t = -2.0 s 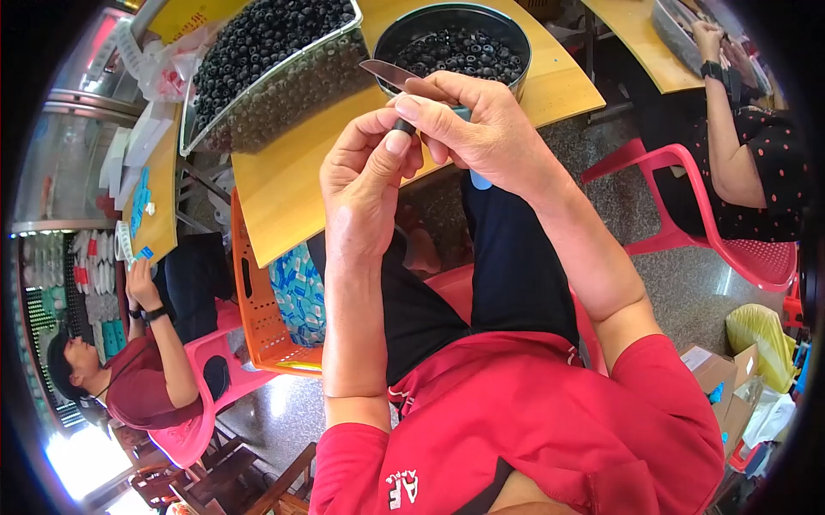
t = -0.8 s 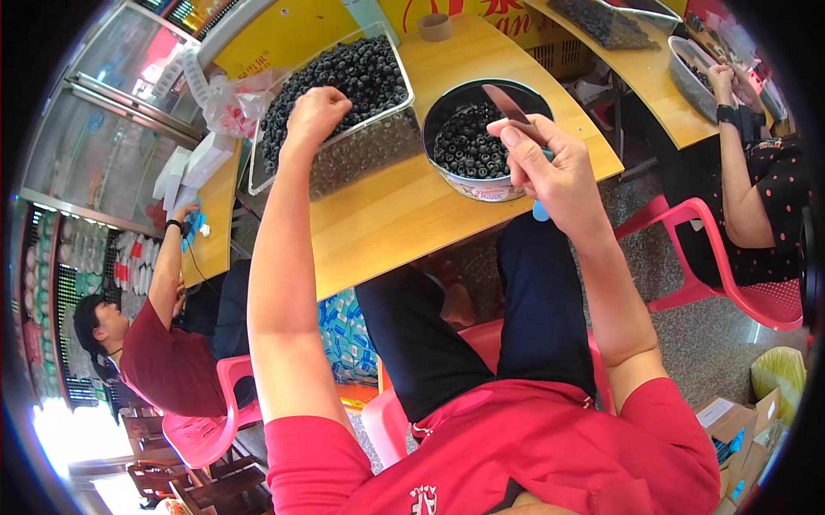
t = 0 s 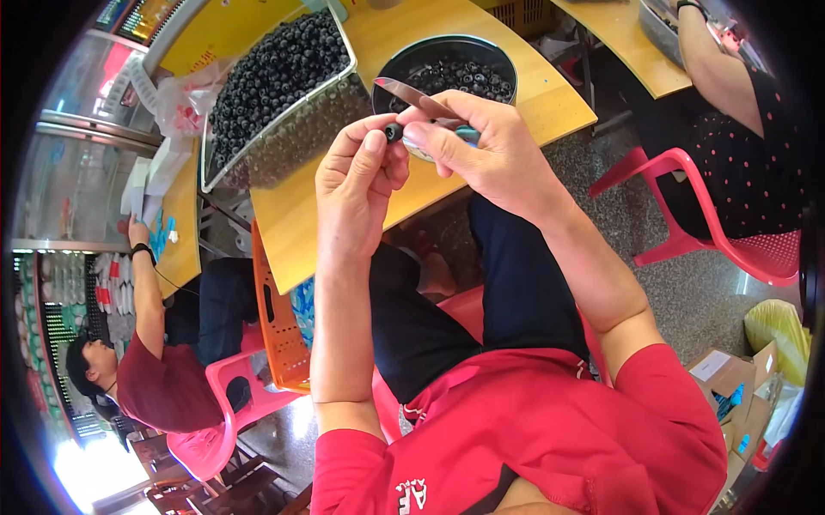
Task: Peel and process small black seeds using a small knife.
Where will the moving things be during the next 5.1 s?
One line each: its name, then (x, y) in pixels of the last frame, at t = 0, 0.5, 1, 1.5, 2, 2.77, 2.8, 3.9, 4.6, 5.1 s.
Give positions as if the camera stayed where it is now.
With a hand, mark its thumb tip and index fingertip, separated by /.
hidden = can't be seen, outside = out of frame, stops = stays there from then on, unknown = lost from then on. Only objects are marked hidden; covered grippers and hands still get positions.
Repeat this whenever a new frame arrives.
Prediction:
small knife with blue handle: (442, 116) (433, 135) (429, 138) (409, 162) (412, 156) (410, 167) (411, 167) (423, 140) (491, 81) (486, 86)
small black seed: (393, 131) (387, 156) (393, 167) (374, 165) (380, 168) (377, 168) (378, 169) (379, 164) hidden hidden
left hand: (370, 133)/(388, 116) (384, 165)/(383, 140) (390, 172)/(392, 152) (370, 173)/(374, 157) (376, 177)/(379, 156) (373, 177)/(374, 158) (373, 177)/(374, 158) (373, 174)/(380, 147) (437, 98)/(445, 90) (284, 103)/(282, 106)
right hand: (418, 129)/(407, 123) (403, 156)/(402, 148) (400, 156)/(402, 158) (398, 164)/(376, 144) (403, 161)/(378, 145) (398, 164)/(371, 152) (398, 165)/(371, 150) (399, 151)/(380, 138) (469, 79)/(451, 81) (459, 84)/(444, 88)

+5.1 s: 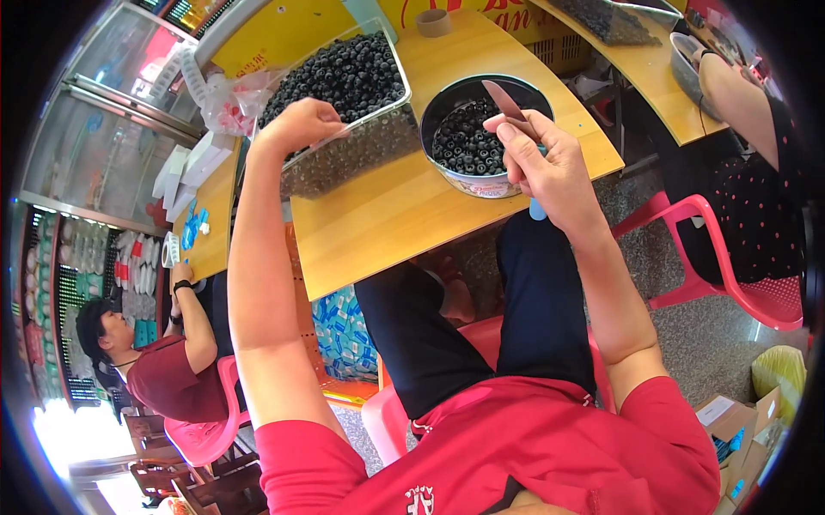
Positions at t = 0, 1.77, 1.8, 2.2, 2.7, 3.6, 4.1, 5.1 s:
small knife with blue handle: (527, 130) (481, 170) (480, 170) (486, 162) (479, 169) (464, 199) (485, 158) (504, 145)
small black seed: hidden (440, 188) (441, 190) (442, 194) (442, 201) (435, 201) (459, 172) hidden
left hand: (334, 119)/(331, 121) (443, 199)/(445, 170) (443, 200)/(445, 172) (442, 203)/(445, 183) (438, 208)/(446, 191) (429, 206)/(436, 192) (458, 182)/(462, 165) (336, 128)/(345, 127)
right hand: (504, 127)/(489, 128) (453, 188)/(445, 177) (454, 187)/(446, 178) (458, 171)/(453, 167) (455, 177)/(440, 174) (457, 191)/(426, 178) (483, 151)/(452, 146) (500, 133)/(469, 141)

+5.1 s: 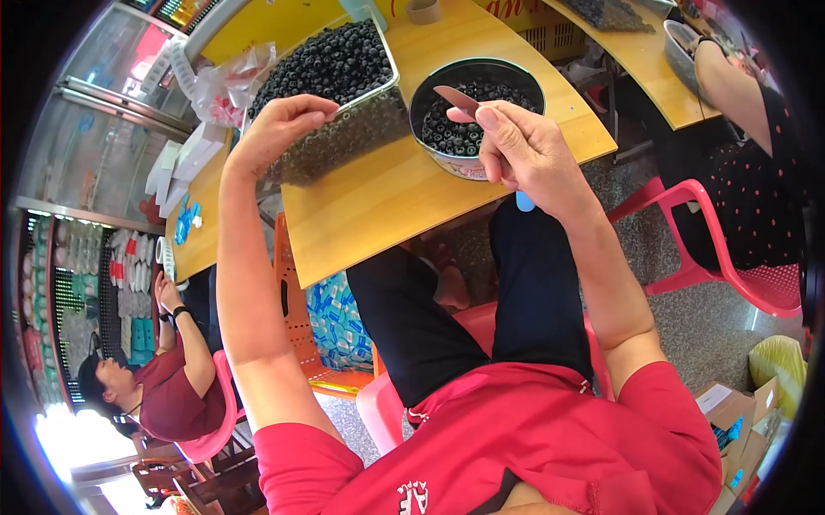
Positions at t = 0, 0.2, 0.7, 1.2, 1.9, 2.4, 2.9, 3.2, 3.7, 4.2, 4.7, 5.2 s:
small knife with blue handle: (492, 122) (489, 126) (457, 142) (459, 160) (455, 166) (431, 186) (436, 174) (438, 184) (439, 182) (440, 180) (441, 180) (444, 173)
small black seed: hidden hidden (411, 148) (426, 157) (416, 178) (403, 209) (403, 178) (406, 186) (407, 182) (406, 179) (409, 179) (412, 171)
left hand: (325, 114)/(334, 112) (311, 102)/(321, 88) (390, 150)/(397, 115) (412, 163)/(413, 125) (409, 191)/(420, 166) (400, 223)/(400, 200) (397, 190)/(397, 170) (403, 191)/(405, 173) (402, 193)/(400, 172) (401, 189)/(400, 169) (404, 188)/(406, 171) (406, 180)/(408, 160)
right hand: (488, 110)/(457, 120) (481, 116)/(450, 122) (433, 163)/(431, 134) (436, 169)/(434, 135) (426, 185)/(415, 167) (410, 197)/(396, 192) (432, 176)/(408, 155) (431, 187)/(408, 161) (430, 180)/(406, 164) (432, 178)/(405, 163) (434, 177)/(410, 159) (437, 169)/(414, 156)

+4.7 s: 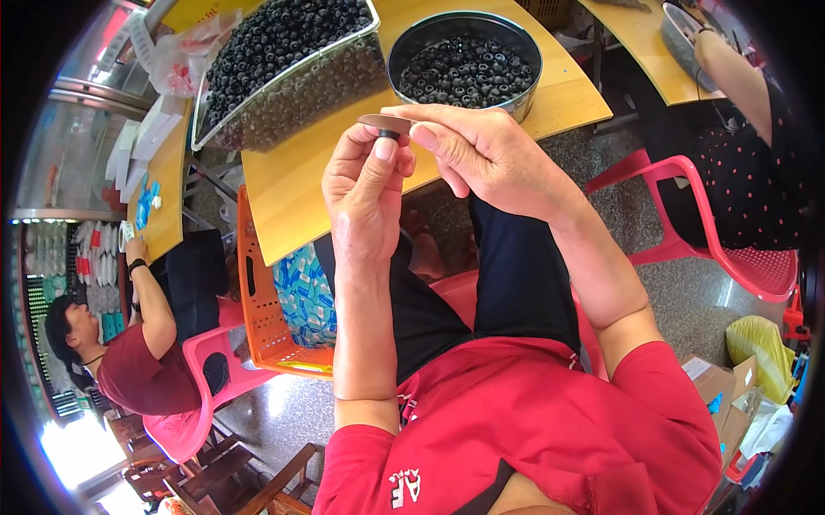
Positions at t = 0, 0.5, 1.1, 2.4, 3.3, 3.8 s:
small knife with blue handle: (428, 134) (433, 126) (439, 122) (456, 107) (442, 122) (511, 56)
small black seed: (388, 134) (393, 124) (394, 124) (399, 107) (403, 123) hidden
left hand: (382, 144)/(384, 125) (386, 135)/(387, 112) (386, 132)/(389, 113) (390, 116)/(396, 100) (398, 127)/(401, 110) (457, 67)/(461, 50)
right hand: (421, 129)/(391, 110) (426, 120)/(396, 107) (432, 118)/(400, 100) (450, 97)/(409, 82) (431, 122)/(403, 100) (506, 43)/(469, 36)

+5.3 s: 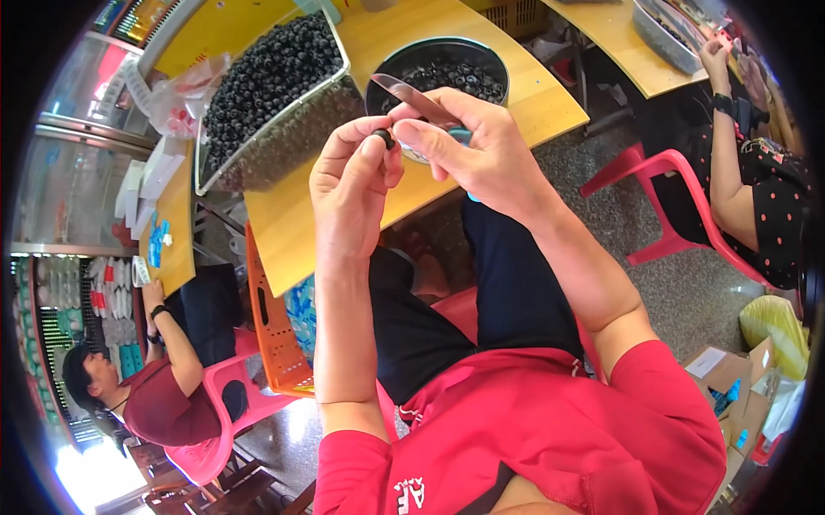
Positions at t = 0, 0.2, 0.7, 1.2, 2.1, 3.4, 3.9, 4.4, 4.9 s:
small knife with blue handle: (440, 116) (436, 125) (431, 129) (428, 136) (404, 166) (473, 82) (473, 82) (465, 93) (439, 113)
small black seed: (383, 138) (391, 149) (388, 152) (393, 167) (375, 174) hidden hidden hidden hidden
small black seed: hidden hidden hidden hidden hidden hidden hidden (275, 114) (373, 116)
left hand: (372, 138)/(380, 119) (400, 155)/(387, 126) (396, 168)/(383, 138) (396, 175)/(387, 151) (369, 179)/(376, 162) (431, 133)/(431, 107) (313, 85)/(321, 89) (283, 119)/(299, 102) (365, 120)/(343, 79)
right hand: (402, 131)/(397, 117) (399, 142)/(398, 138) (401, 148)/(397, 147) (395, 156)/(395, 149) (395, 171)/(368, 147) (462, 83)/(431, 73) (468, 78)/(436, 75) (457, 90)/(427, 90) (409, 126)/(400, 114)

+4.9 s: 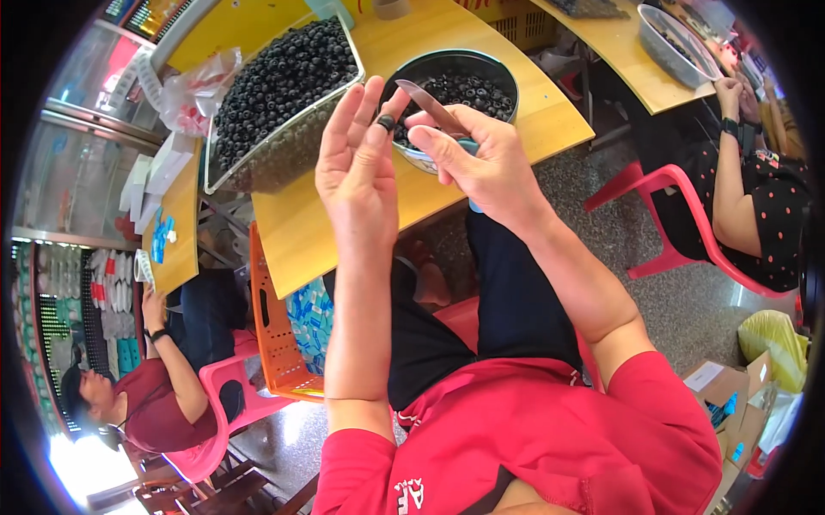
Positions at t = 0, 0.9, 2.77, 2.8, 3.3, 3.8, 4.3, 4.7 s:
small knife with blue handle: (450, 124) (441, 133) (423, 164) (423, 163) (422, 165) (424, 165) (421, 165) (445, 133)
small black seed: (385, 124) (397, 156) (390, 171) (389, 171) (386, 174) (386, 172) (385, 176) (422, 171)
left hand: (378, 127)/(357, 85) (410, 168)/(399, 140) (385, 179)/(389, 163) (385, 180)/(389, 163) (381, 183)/(389, 168) (379, 182)/(390, 166) (379, 185)/(389, 166) (425, 175)/(426, 156)
right hand: (420, 135)/(412, 123) (412, 149)/(405, 141) (416, 171)/(387, 144) (417, 171)/(388, 144) (415, 173)/(388, 146) (417, 172)/(388, 152) (411, 175)/(385, 157) (416, 152)/(408, 141)

